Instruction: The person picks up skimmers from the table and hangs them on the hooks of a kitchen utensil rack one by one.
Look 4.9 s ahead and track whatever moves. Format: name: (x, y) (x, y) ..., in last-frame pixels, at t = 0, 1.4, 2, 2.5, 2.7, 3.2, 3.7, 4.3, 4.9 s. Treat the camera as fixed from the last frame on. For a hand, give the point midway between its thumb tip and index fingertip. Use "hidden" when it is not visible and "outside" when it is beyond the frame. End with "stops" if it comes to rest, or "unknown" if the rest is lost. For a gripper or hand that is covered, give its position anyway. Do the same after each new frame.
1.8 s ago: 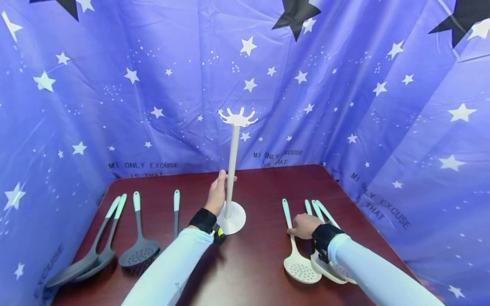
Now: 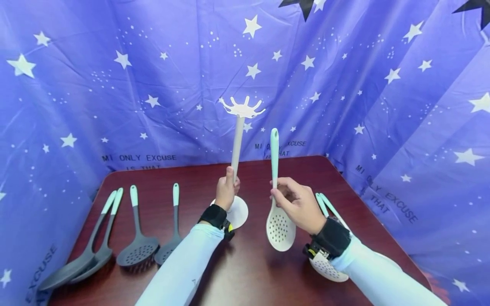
white skimmer with mint handle: (276, 196) (265, 185) (256, 182) (251, 178) (248, 177) (244, 173) stops
right hand: (275, 191) (263, 178) (257, 183) (254, 183) (255, 184) (262, 187) (281, 191) (298, 185) (305, 203)

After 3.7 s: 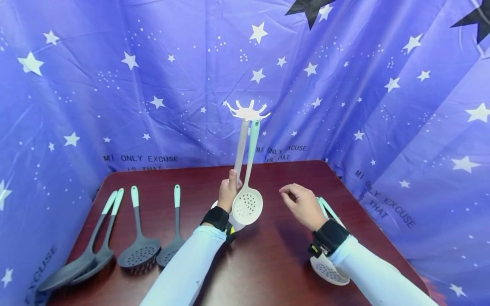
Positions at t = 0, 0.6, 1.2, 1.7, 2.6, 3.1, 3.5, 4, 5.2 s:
white slotted spoon with mint handle: (317, 242) (317, 242) (317, 242) (317, 242) (317, 242) (316, 241) (310, 239) (298, 222) (284, 178)
right hand: (284, 193) (301, 188) (307, 206) (316, 225) (320, 236) (318, 233) (312, 228) (300, 211) (286, 172)

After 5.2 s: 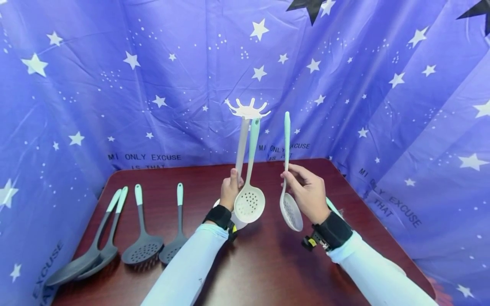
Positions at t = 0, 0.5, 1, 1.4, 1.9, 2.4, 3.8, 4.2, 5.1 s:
white slotted spoon with mint handle: (286, 177) (280, 171) (279, 171) (277, 172) (275, 175) (260, 171) stops
right hand: (287, 171) (281, 167) (280, 167) (277, 169) (277, 173) (283, 182) (326, 204) (334, 213) (337, 230)

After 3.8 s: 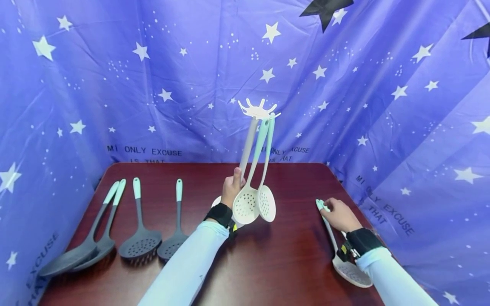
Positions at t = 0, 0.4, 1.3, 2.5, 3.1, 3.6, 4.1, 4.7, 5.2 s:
white flat skimmer with mint handle: (333, 241) (333, 241) (334, 240) (323, 234) (303, 206) (293, 181) (286, 167) (284, 161) (283, 160)
right hand: (326, 208) (333, 217) (335, 233) (323, 226) (304, 198) (295, 177) (290, 164) (287, 156) (285, 155)

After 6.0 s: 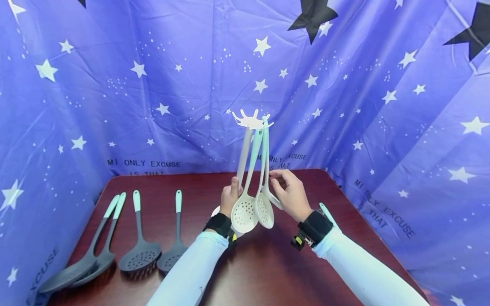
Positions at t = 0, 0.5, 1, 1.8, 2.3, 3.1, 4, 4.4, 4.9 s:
white long scoop skimmer with mint handle: (348, 242) (348, 242) (348, 242) (348, 242) (343, 241) (340, 241) (339, 241) (340, 241) (325, 220)
right hand: (274, 177) (287, 195) (307, 204) (340, 228) (345, 233) (342, 234) (341, 236) (340, 235) (323, 214)

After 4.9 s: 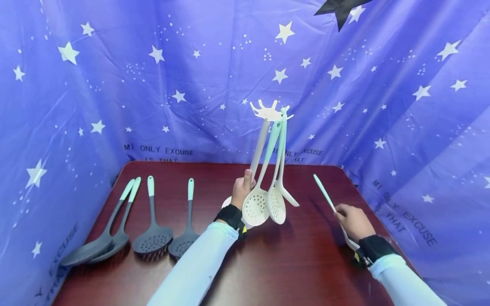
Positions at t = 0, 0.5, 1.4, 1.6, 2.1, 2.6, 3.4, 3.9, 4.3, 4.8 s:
white long scoop skimmer with mint handle: (341, 221) (311, 179) (291, 151) (291, 151) (286, 155) (279, 157) (257, 153) stops
left hand: (254, 182) (255, 182) (255, 183) (255, 184) (255, 183) (255, 183) (258, 180) (250, 177) (224, 187) (159, 207)
right hand: (338, 214) (313, 177) (292, 150) (292, 150) (285, 155) (284, 160) (261, 166) stops

